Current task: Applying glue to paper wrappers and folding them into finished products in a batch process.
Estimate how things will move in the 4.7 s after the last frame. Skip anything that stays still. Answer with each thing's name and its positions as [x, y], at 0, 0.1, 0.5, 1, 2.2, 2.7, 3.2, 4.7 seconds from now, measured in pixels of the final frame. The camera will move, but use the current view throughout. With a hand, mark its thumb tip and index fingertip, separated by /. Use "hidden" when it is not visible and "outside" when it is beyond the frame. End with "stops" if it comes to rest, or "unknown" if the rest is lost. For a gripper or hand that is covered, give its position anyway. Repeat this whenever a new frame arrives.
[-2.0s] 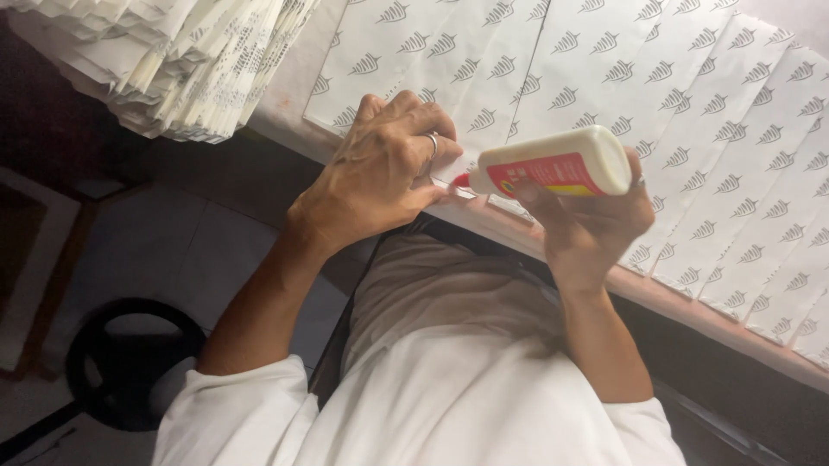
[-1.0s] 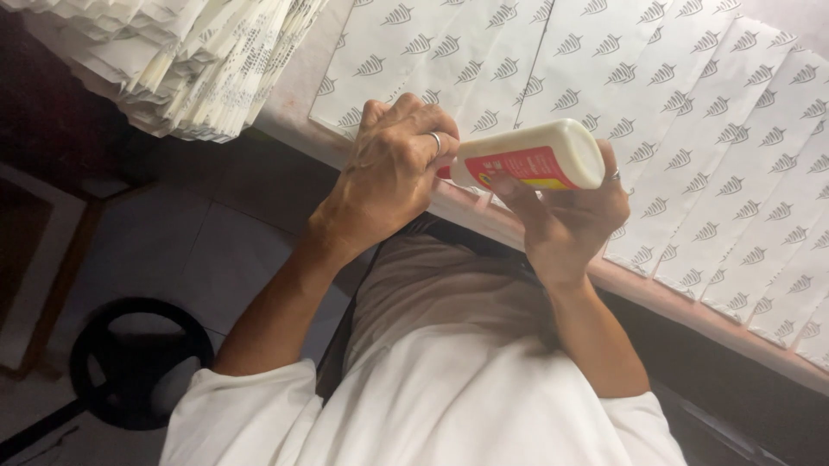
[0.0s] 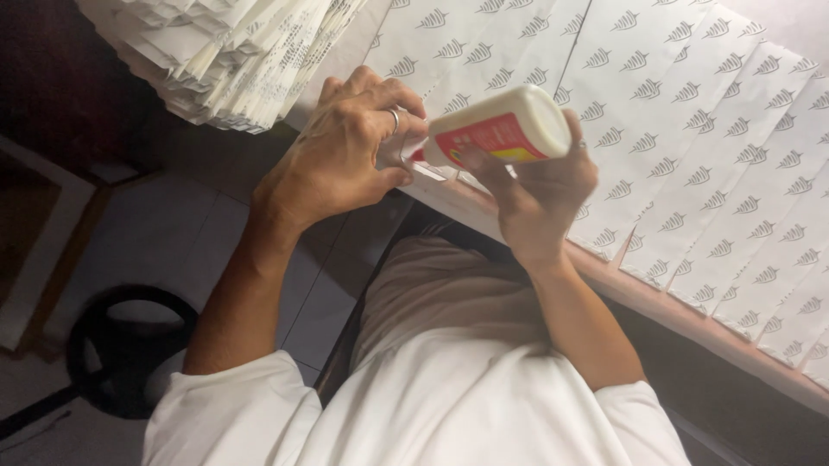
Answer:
white glue bottle with red label and nozzle: [496, 131] [483, 124] [550, 151] [526, 149] [422, 81] [433, 82] [454, 100] hidden
left hand: [412, 176]/[423, 138] [408, 171]/[412, 144] [428, 161]/[428, 136] [427, 134]/[428, 137] [351, 124]/[356, 114] [355, 109]/[358, 101] [329, 98]/[363, 97] [817, 278]/[765, 268]
right hand: [467, 150]/[513, 125] [455, 144]/[502, 123] [515, 165]/[566, 154] [495, 166]/[542, 128] [390, 105]/[434, 65] [405, 105]/[452, 71] [426, 118]/[475, 90] outside

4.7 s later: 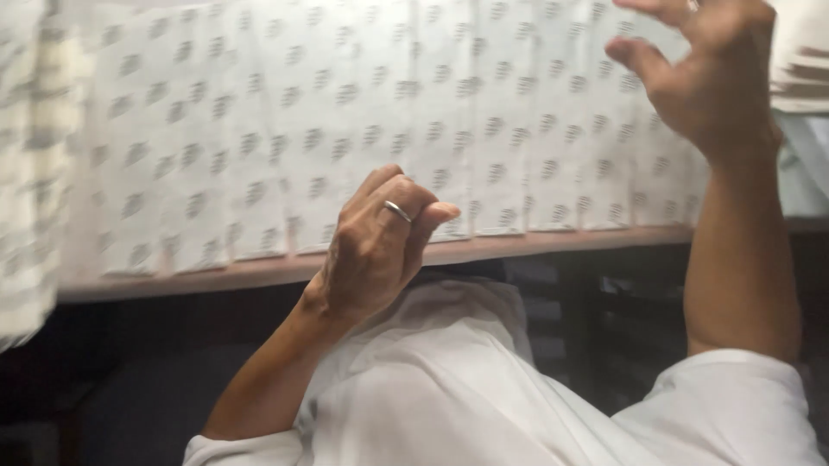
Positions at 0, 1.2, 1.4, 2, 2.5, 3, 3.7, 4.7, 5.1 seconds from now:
white printed paper wrapper: [663, 136] [739, 129] [735, 131] [743, 135] [744, 142] [748, 132] [752, 142] stops
white printed paper wrapper: [609, 116] [609, 116] [609, 116] [609, 116] [609, 116] [609, 116] [609, 116] [629, 131] [638, 137]
left hand: [447, 212]/[426, 221] [712, 204]/[725, 216] [705, 211]/[712, 222] [724, 201]/[713, 211] [684, 217]/[727, 205] [696, 202]/[734, 198] [666, 214]/[694, 199] [657, 205]/[656, 223] [652, 212]/[667, 223]
right hand: [605, 45]/outside [760, 211]/[770, 210] [760, 208]/[764, 205] [759, 197]/[775, 206] [768, 185]/[777, 195] [780, 186]/[775, 194] [711, 223]/[731, 208] [705, 215]/[712, 214] [705, 219]/[709, 217]

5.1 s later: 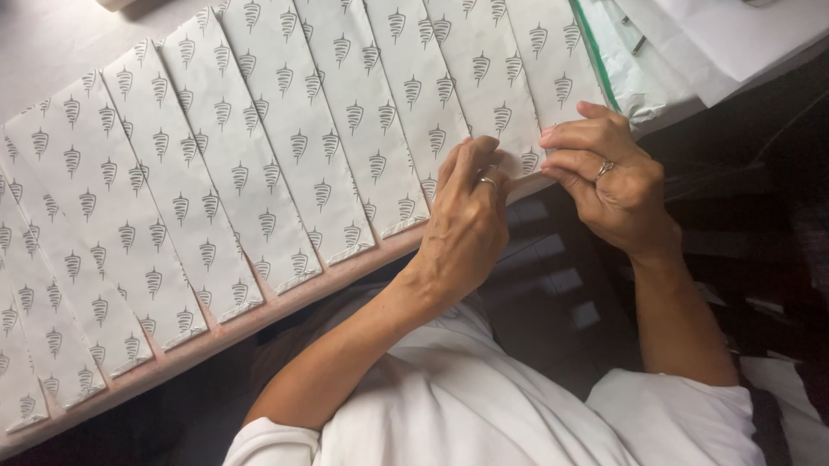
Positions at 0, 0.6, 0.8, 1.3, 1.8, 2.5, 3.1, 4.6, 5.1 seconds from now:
left hand: [485, 179]/[505, 185] [479, 172]/[490, 171] [479, 166]/[497, 158] [477, 176]/[495, 165] [448, 207]/[447, 188] [440, 213]/[431, 209] [426, 210]/[435, 217] [408, 221]/[430, 214] [375, 248]/[373, 239]
right hand: [539, 168]/[542, 165] [527, 147]/[548, 146] [542, 135]/[551, 143] [529, 145]/[545, 140] [509, 167]/[517, 155] [467, 199]/[471, 187] [473, 200]/[473, 196] [446, 190]/[466, 178] [412, 232]/[396, 220]

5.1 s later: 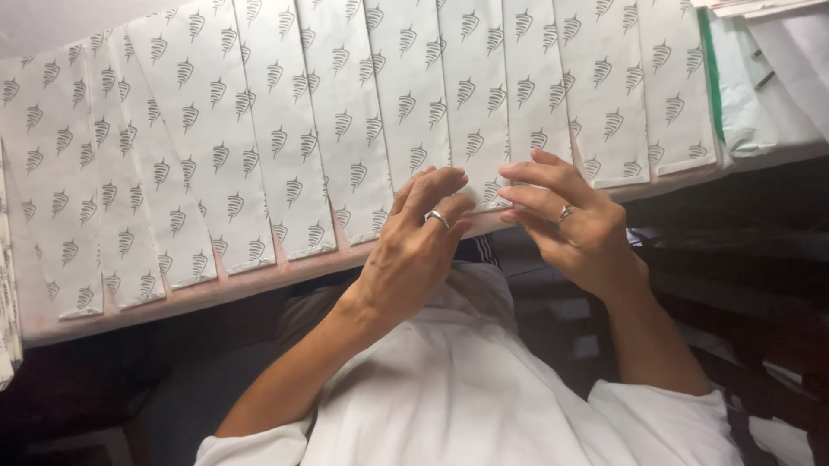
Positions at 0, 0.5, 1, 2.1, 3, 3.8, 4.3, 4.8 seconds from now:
left hand: [463, 218]/[468, 208] [463, 213]/[466, 208] [467, 223]/[469, 222] [486, 210]/[470, 212] [469, 215]/[464, 220] [463, 222]/[457, 209] [464, 223]/[460, 205] [446, 219]/[459, 211]
right hand: [503, 211]/[498, 195] [505, 203]/[499, 194] [509, 212]/[504, 208] [501, 196]/[505, 195] [500, 209]/[506, 204] [496, 208]/[510, 211] [496, 201]/[511, 207] [502, 199]/[508, 197]

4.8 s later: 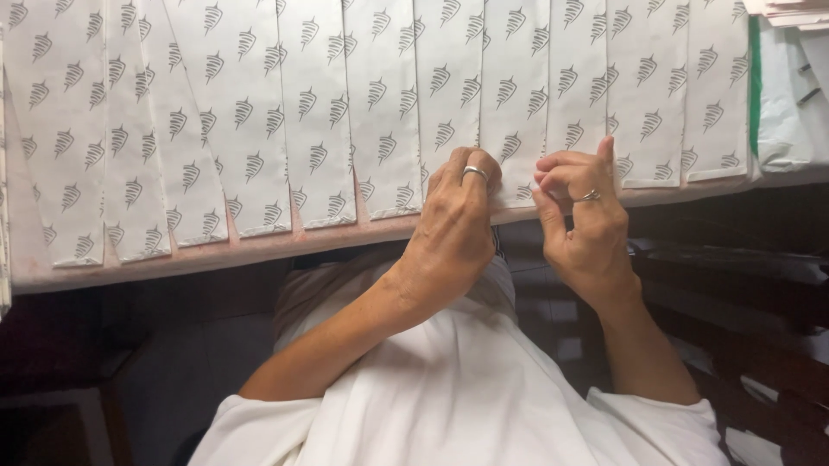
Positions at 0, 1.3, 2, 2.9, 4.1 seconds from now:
left hand: [473, 205]/[489, 197] [425, 207]/[431, 194] [428, 213]/[428, 217] [436, 212]/[429, 220] [421, 208]/[437, 193]
right hand: [532, 190]/[540, 188] [470, 194]/[456, 190] [481, 207]/[470, 207] [466, 206]/[476, 207] [447, 202]/[459, 185]

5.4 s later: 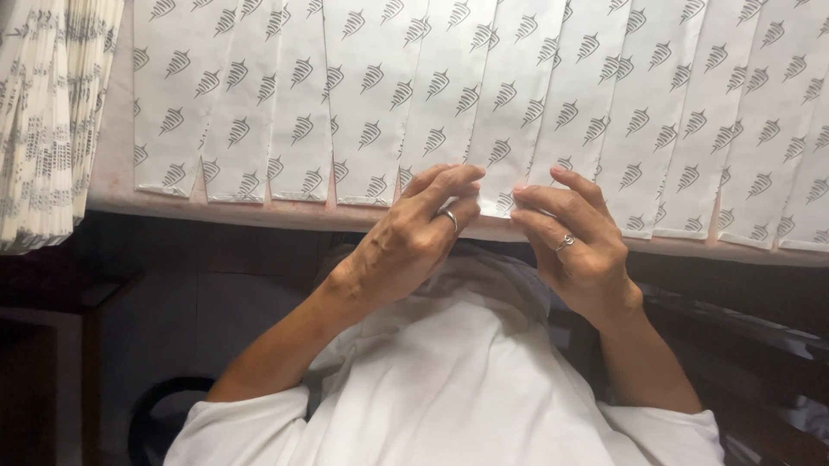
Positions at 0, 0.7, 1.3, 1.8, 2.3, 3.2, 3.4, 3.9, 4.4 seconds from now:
left hand: [467, 209]/[468, 214] [472, 214]/[470, 227] [470, 220]/[468, 225] [469, 215]/[475, 216] [457, 213]/[476, 198] [434, 219]/[448, 214] [400, 209]/[409, 198] [399, 209]/[402, 204] [398, 213]/[406, 215]
right hand: [523, 215]/[509, 215] [511, 217]/[515, 221] [508, 217]/[518, 223] [506, 217]/[522, 214] [517, 216]/[518, 215] [519, 208]/[506, 202] [466, 216]/[454, 203] [447, 212]/[440, 205] [449, 216]/[445, 215]

